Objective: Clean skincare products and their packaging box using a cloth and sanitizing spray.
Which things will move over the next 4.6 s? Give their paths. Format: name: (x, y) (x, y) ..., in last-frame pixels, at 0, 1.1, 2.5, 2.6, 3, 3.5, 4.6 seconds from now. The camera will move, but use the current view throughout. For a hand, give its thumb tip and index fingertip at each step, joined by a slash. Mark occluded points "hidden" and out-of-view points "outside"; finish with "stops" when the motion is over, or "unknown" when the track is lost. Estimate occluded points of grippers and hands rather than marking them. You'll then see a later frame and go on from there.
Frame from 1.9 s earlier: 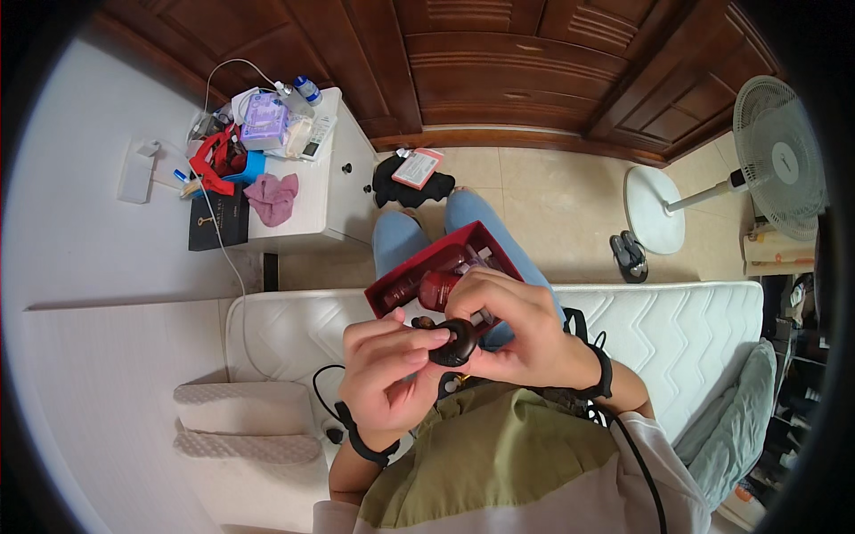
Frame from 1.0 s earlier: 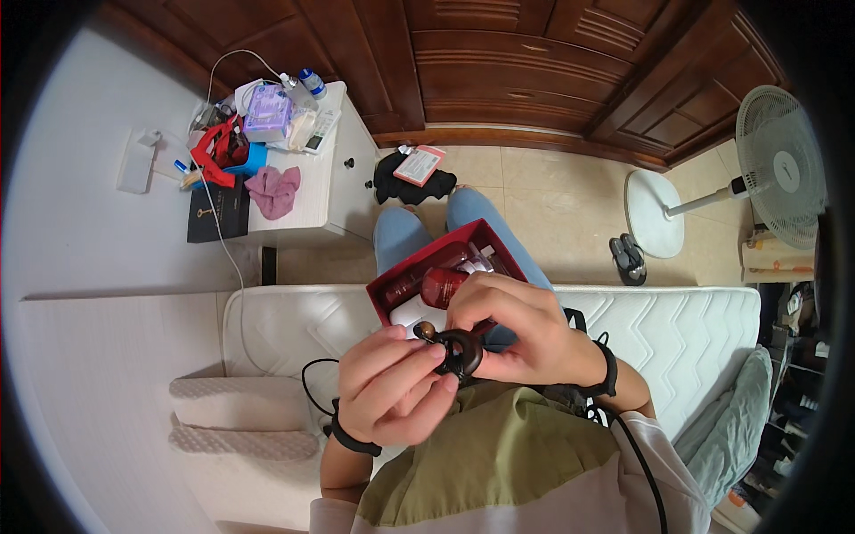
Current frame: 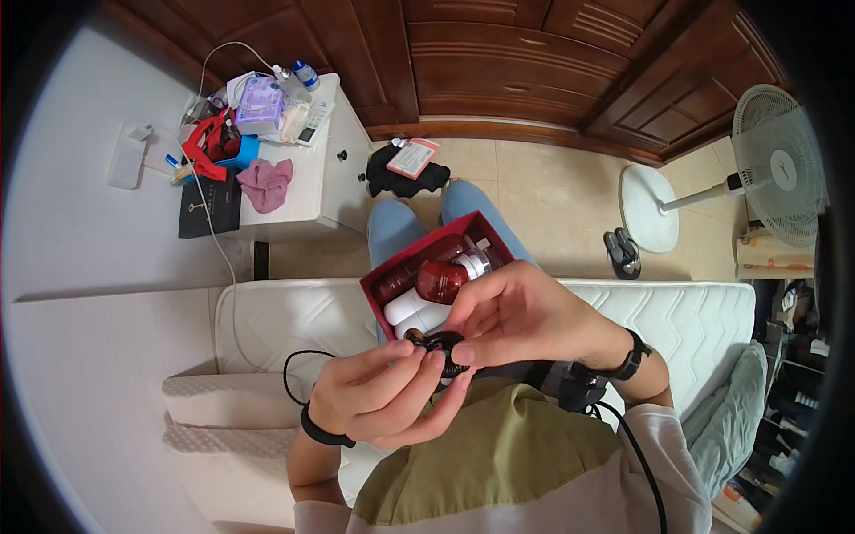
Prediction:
dark wooden ring pendant with cord and bead: (444, 352) (428, 317) (456, 341) (458, 339) (470, 344) (477, 347) (486, 350)
left hand: (432, 376)/(460, 380) (427, 319)/(419, 297) (457, 354)/(444, 317) (457, 354)/(438, 321) (468, 360)/(455, 328) (466, 363)/(462, 324) (478, 366)/(484, 326)
right hand: (462, 365)/(449, 339) (459, 333)/(456, 323) (480, 326)/(470, 317) (481, 330)/(470, 319) (486, 335)/(479, 324) (480, 330)/(473, 322) (495, 335)/(486, 320)

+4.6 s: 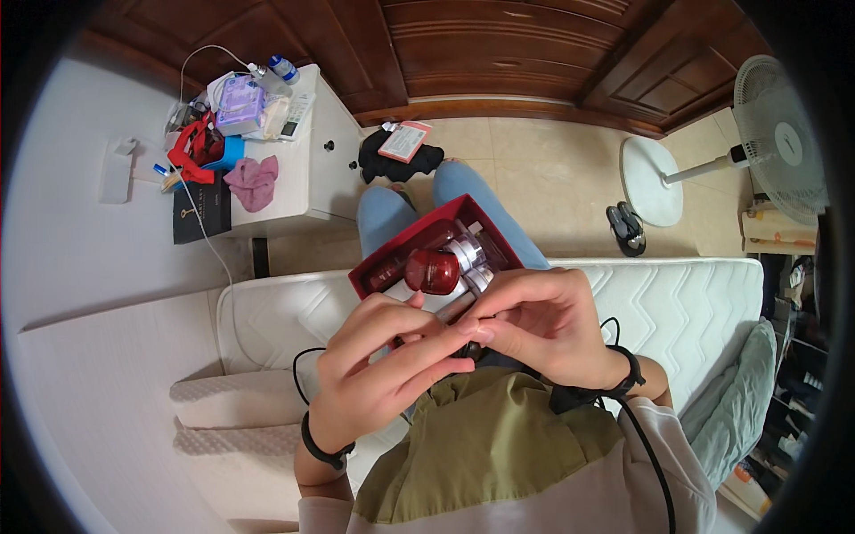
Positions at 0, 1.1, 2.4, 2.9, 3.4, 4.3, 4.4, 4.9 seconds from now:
dark wooden ring pendant with cord and bead: (469, 350) (476, 345) (463, 367) (458, 355) (456, 350) (441, 344) stops
left hand: (463, 365)/(464, 325) (458, 339)/(459, 313) (483, 417)/(456, 314) (469, 394)/(422, 309) (459, 383)/(418, 307) (459, 369)/(392, 325) (460, 372)/(394, 335) (462, 369)/(393, 318)
right hand: (477, 334)/(467, 319) (479, 324)/(469, 314) (498, 391)/(493, 389) (497, 381)/(506, 384) (493, 384)/(511, 378) (476, 357)/(509, 340) (475, 359)/(508, 337) (469, 369)/(547, 361)

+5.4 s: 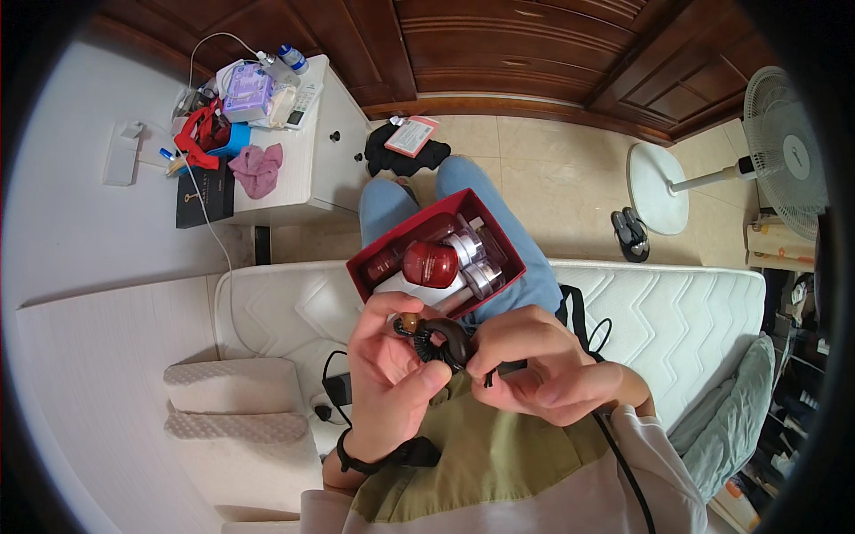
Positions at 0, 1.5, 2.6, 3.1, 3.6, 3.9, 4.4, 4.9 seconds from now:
dark wooden ring pendant with cord and bead: (442, 342) (440, 334) (431, 329) (424, 316) (427, 312) (439, 326) (425, 319) (432, 330)
left hand: (446, 372)/(410, 294) (453, 368)/(384, 305) (426, 361)/(392, 288) (421, 342)/(384, 292) (417, 331)/(395, 292) (432, 337)/(401, 289) (427, 339)/(382, 307) (446, 349)/(386, 343)
right hand: (483, 373)/(534, 392) (461, 376)/(549, 367) (476, 367)/(504, 344) (460, 340)/(499, 328) (475, 326)/(484, 295) (476, 347)/(497, 317) (470, 352)/(485, 322) (472, 328)/(490, 304)

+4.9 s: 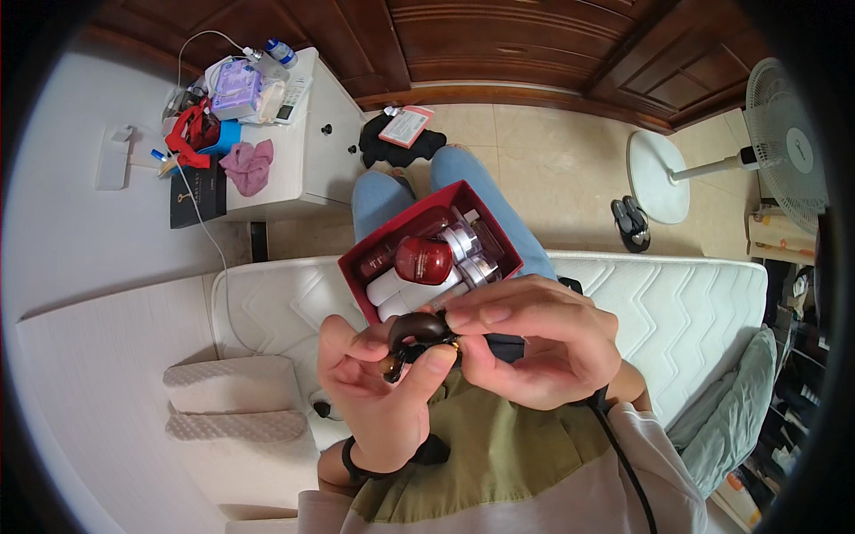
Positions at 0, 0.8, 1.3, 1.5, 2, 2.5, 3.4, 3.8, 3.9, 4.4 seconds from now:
dark wooden ring pendant with cord and bead: (418, 336) (422, 304) (415, 308) (411, 306) (400, 321) (426, 278) (440, 257) (460, 257) (470, 237) (464, 202)
left hand: (435, 356)/(372, 349) (412, 331)/(380, 282) (400, 336)/(403, 272) (411, 347)/(385, 282) (414, 350)/(347, 307) (434, 305)/(399, 249) (417, 282)/(413, 271) (440, 280)/(436, 271) (437, 270)/(433, 263) (354, 298)/(328, 288)
right hand: (461, 334)/(478, 311) (455, 314)/(480, 274) (461, 334)/(456, 311) (469, 339)/(462, 314) (460, 354)/(465, 358) (471, 299)/(464, 259) (457, 269)/(454, 261) (472, 247)/(468, 239) (477, 227)/(475, 221) (471, 195)/(468, 184)

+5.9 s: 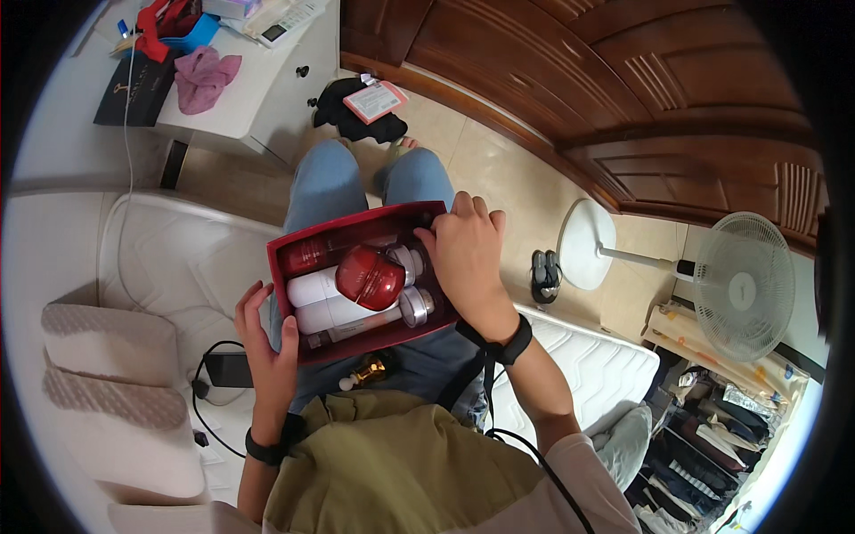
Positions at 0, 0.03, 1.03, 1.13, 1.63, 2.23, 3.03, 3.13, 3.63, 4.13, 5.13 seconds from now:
dark wooden ring pendant with cord and bead: hidden hidden (466, 247) (462, 283) (447, 387) (426, 390) (418, 405) (412, 402) (377, 514) outside (381, 462)
left hand: (288, 321)/(270, 288) (288, 321)/(269, 288) (284, 314)/(265, 276) (291, 316)/(277, 274) (422, 407)/(434, 344) (394, 419)/(377, 340) (414, 457)/(413, 340) (406, 465)/(410, 350) (381, 530)/(349, 500) (368, 515)/(356, 505) (393, 468)/(367, 438)
right hand: (427, 233)/(439, 230) (426, 233)/(438, 231) (482, 243)/(485, 237) (483, 275)/(485, 267) (468, 389)/(476, 370) (442, 431)/(490, 422) (457, 434)/(479, 440) (453, 428)/(472, 442) (445, 501)/(469, 496) (444, 501)/outside (412, 384)/(417, 388)

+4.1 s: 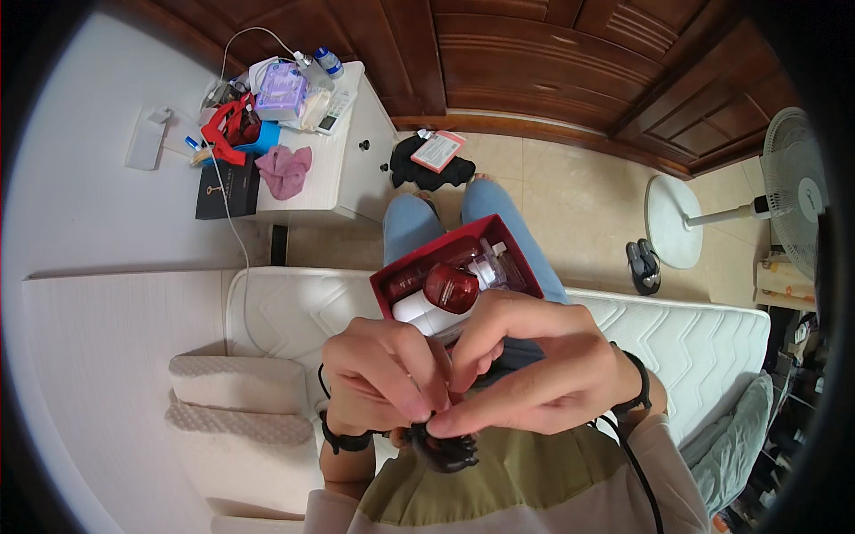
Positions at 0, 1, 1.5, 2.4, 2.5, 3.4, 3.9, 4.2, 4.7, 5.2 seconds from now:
dark wooden ring pendant with cord and bead: (442, 446) (441, 395) (439, 294) (447, 331) (449, 328) (460, 296) (466, 295) (477, 294) (485, 290) (500, 311)
left hand: (413, 417)/(404, 405) (449, 399)/(430, 377) (420, 300)/(422, 292) (443, 333)/(432, 333) (445, 334)/(435, 334) (451, 300)/(446, 310) (457, 298)/(455, 311) (464, 294)/(464, 307) (475, 296)/(472, 283) (504, 347)/(490, 306)
right hand: (477, 412)/(450, 426) (462, 335)/(458, 330) (473, 304)/(475, 290) (484, 335)/(484, 328) (483, 336)/(484, 327) (485, 311)/(492, 295) (494, 307)/(501, 298) (498, 311)/(505, 302) (506, 304)/(515, 288) (516, 338)/(524, 308)

